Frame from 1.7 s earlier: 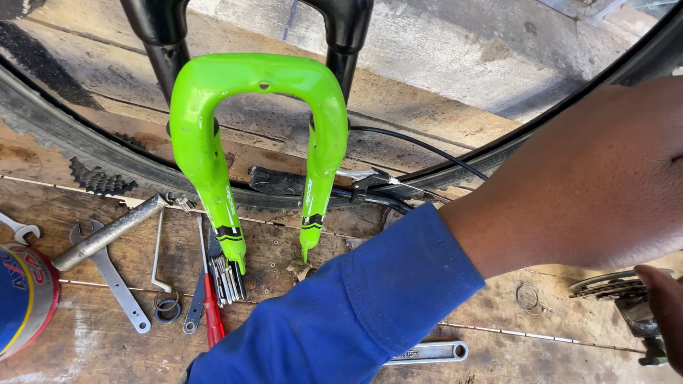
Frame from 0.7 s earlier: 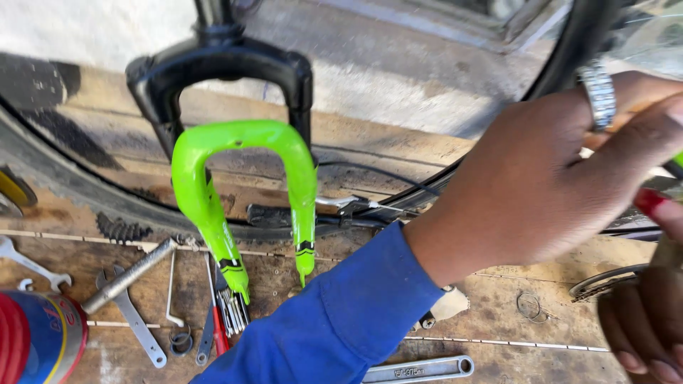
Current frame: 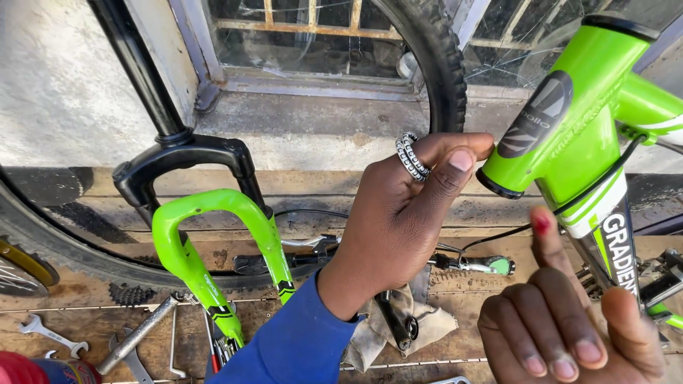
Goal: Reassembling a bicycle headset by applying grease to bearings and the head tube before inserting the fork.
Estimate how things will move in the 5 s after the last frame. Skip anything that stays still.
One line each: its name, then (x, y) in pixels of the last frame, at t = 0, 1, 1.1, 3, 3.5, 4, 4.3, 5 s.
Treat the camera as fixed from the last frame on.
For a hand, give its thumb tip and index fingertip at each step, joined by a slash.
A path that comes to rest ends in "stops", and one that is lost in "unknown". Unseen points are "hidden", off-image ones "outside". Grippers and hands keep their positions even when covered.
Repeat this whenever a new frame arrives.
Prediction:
red grease tub lid: (19, 370) (19, 370) (19, 370) (19, 370) (19, 370) (19, 370) outside outside
caged ball bearing ring: (415, 156) (423, 168) (424, 166) (253, 346) outside outside outside outside
caged ball bearing ring: (408, 160) (415, 173) (416, 170) (250, 352) outside outside outside outside
left hand: (464, 163)/(492, 143) (479, 170)/(502, 155) (478, 169)/(500, 152) (294, 335)/(308, 330) outside outside outside outside
right hand: (613, 293)/(530, 214) (656, 309)/(522, 202) (635, 290)/(515, 198) (439, 324)/(409, 292) outside outside outside outside

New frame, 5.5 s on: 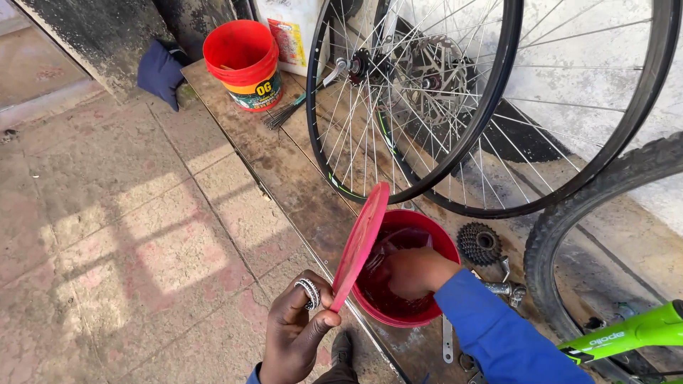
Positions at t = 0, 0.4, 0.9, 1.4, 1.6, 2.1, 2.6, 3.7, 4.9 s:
red grease tub lid: (361, 246) (368, 244) (387, 244) (392, 243) (395, 244) (416, 256) (429, 269) (489, 309) (489, 309)
caged ball bearing ring: (309, 291) (320, 288) (346, 289) (354, 289) (357, 290) (391, 303) (417, 309) outside outside
caged ball bearing ring: (305, 294) (316, 291) (342, 292) (350, 292) (353, 293) (387, 306) (413, 311) outside outside
left hand: (337, 308)/(331, 311) (348, 307)/(342, 307) (376, 308)/(365, 309) (383, 312)/(372, 307) (388, 313)/(376, 308) (426, 324)/(409, 316) (439, 326)/(426, 318) outside outside
right hand: (405, 279)/(378, 280) (407, 297)/(409, 303) (400, 290)/(405, 298) (399, 283)/(396, 283) (401, 283)/(399, 282) (490, 333)/(461, 319) outside outside outside

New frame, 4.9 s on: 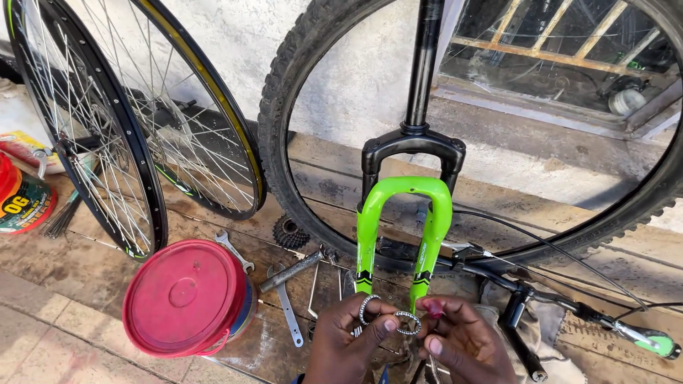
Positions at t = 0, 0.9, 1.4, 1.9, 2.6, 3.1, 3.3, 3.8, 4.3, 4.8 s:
caged ball bearing ring: (406, 323) (408, 326) (414, 332) (421, 325) (414, 332) (409, 333) (412, 337) (420, 337) (429, 331) (421, 323)
caged ball bearing ring: (370, 310) (376, 306) (385, 317) (386, 310) (385, 316) (382, 315) (386, 317) (390, 321) (389, 312) (392, 312)
left hand: (397, 318)/(397, 315) (401, 317)/(399, 320) (406, 327)/(405, 321) (412, 329)/(408, 318) (409, 324)/(413, 317) (407, 323)/(408, 318) (406, 327)/(411, 321) (416, 335)/(418, 322) (416, 332)/(413, 326) (413, 329)/(405, 328)
right hand: (429, 343)/(428, 306) (421, 353)/(416, 317) (416, 344)/(417, 328) (429, 341)/(429, 333) (419, 346)/(412, 327) (422, 354)/(421, 338) (416, 357)/(411, 336) (420, 349)/(418, 343) (437, 343)/(435, 333) (437, 337)/(434, 316)

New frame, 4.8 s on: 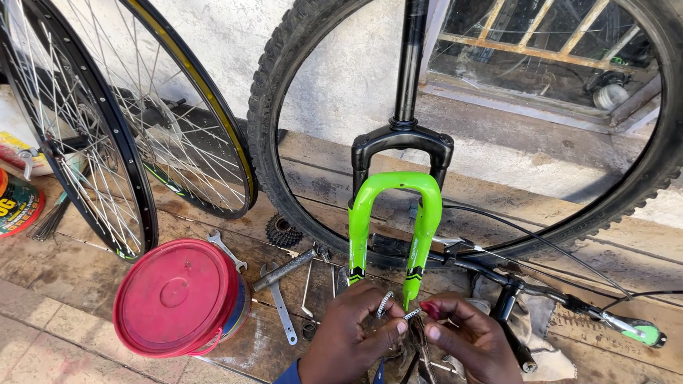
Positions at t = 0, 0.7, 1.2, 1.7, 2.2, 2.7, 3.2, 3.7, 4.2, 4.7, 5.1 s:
caged ball bearing ring: (413, 315) (407, 337) (410, 334) (429, 314) (419, 314) (415, 321) (429, 314) (422, 315) (415, 312) (410, 322) (404, 323)
caged ball bearing ring: (384, 304) (390, 315) (398, 319) (401, 306) (384, 296) (387, 300) (393, 299) (386, 296) stops
left hand: (405, 320)/(397, 319) (398, 333)/(391, 322) (400, 337)/(398, 323) (414, 316)/(420, 315) (408, 312)/(403, 316) (406, 318)/(397, 319) (411, 316)/(405, 311) (408, 313)/(407, 315) (407, 309)/(400, 321) (400, 307)/(395, 318) (395, 311)/(392, 313)
right hand: (430, 328)/(427, 309) (417, 339)/(416, 323) (409, 343)/(410, 335) (438, 327)/(431, 318) (436, 329)/(427, 318) (441, 325)/(432, 315) (433, 328)/(425, 318) (430, 330)/(422, 320) (441, 330)/(431, 306) (428, 334)/(418, 315) (432, 338)/(422, 318)

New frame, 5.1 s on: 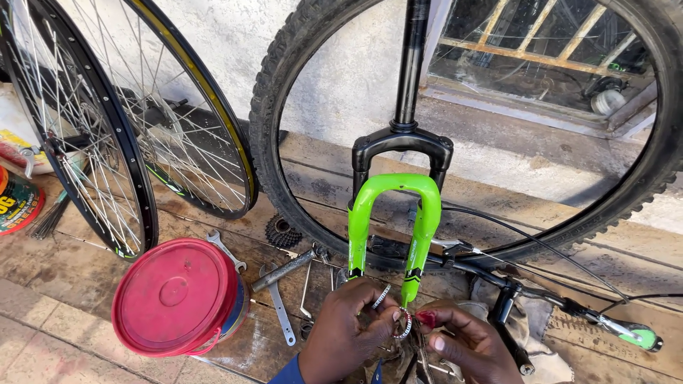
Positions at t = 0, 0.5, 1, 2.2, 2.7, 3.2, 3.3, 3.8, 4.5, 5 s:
caged ball bearing ring: (402, 323) (406, 325) (417, 329) (409, 320) (402, 300) (407, 285) (406, 285) (391, 276) (405, 284) (419, 305)
caged ball bearing ring: (381, 297) (386, 302) (393, 312) (387, 304) (380, 290) (380, 280) (379, 279) (367, 274) (377, 275) (391, 289)
left hand: (393, 311)/(390, 313) (398, 314)/(387, 311) (409, 318)/(401, 324) (401, 313)/(400, 320) (394, 296)/(394, 308) (395, 286)/(399, 294) (395, 285)/(397, 292) (381, 279)/(382, 290) (392, 283)/(393, 292) (407, 300)/(403, 311)
right hand: (430, 339)/(420, 319) (412, 337)/(409, 334) (429, 337)/(425, 335) (424, 326)/(418, 317) (432, 330)/(428, 310) (408, 353)/(434, 285) (406, 356)/(435, 287) (429, 344)/(475, 276) (421, 328)/(476, 272) (415, 321)/(453, 279)

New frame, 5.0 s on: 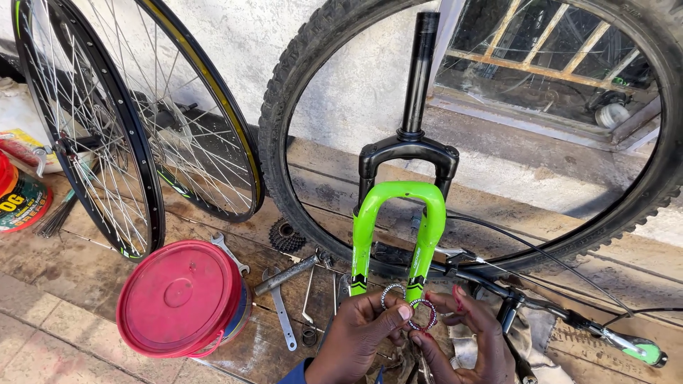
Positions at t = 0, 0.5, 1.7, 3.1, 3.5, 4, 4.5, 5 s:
green and black bicycle fork: (403, 191) (403, 191) (403, 191) (440, 256) (444, 268) stops
caged ball bearing ring: (422, 315) (421, 318) (460, 319) (616, 185) (586, 138) (567, 142) (563, 142) (550, 147)
caged ball bearing ring: (394, 298) (393, 298) (357, 254) (358, 219) (353, 250) (355, 254) (357, 253) (360, 251)
left hand: (410, 309)/(405, 320) (408, 311)/(405, 319) (402, 269)/(402, 237) (376, 211)/(400, 179) (371, 240)/(400, 205) (375, 245)/(403, 210) stops
right hand: (417, 331)/(457, 289) (414, 333)/(450, 292) (448, 331)/(502, 282) (568, 221)/(654, 140) unknown

